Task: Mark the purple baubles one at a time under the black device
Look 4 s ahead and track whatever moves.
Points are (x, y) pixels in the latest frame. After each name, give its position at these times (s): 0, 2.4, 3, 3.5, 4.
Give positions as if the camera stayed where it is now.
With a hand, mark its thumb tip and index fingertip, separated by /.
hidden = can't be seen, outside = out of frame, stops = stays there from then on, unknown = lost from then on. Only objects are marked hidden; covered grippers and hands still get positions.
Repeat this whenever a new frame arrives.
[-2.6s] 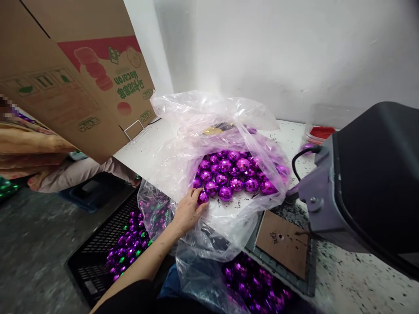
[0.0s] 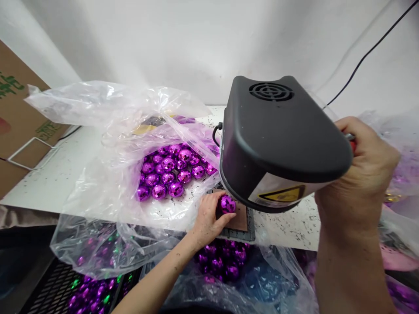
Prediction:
purple faceted bauble: (227, 205) (221, 245) hidden hidden hidden
purple faceted bauble: hidden hidden hidden (204, 217) (211, 207)
left hand: (233, 212)/(229, 196) (235, 260)/(227, 225) (188, 164)/(189, 150) (196, 206)/(207, 200) (208, 199)/(213, 194)

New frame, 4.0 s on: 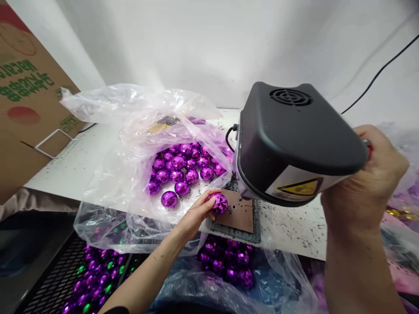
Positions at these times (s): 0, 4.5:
purple faceted bauble: (170, 200) (213, 205)

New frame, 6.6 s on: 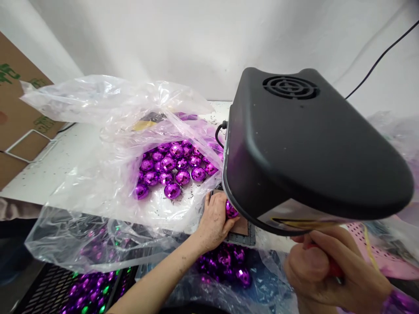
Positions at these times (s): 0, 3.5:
purple faceted bauble: (172, 191) (212, 209)
red press lever handle: (325, 260) (386, 148)
left hand: (237, 217)/(237, 203) (214, 208)/(215, 195)
right hand: (296, 238)/(298, 240) (343, 135)/(330, 152)

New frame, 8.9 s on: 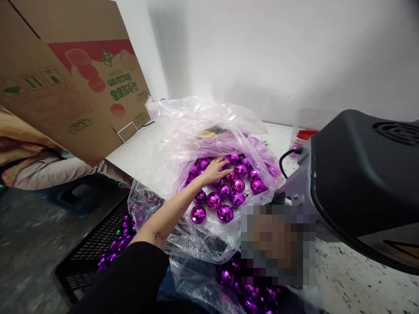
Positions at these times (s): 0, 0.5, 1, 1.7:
purple faceted bauble: (198, 215) (204, 212) (238, 231) (256, 222)
left hand: (230, 170)/(230, 163) (206, 221)/(210, 208) (251, 243)/(246, 223) (268, 222)/(264, 210)

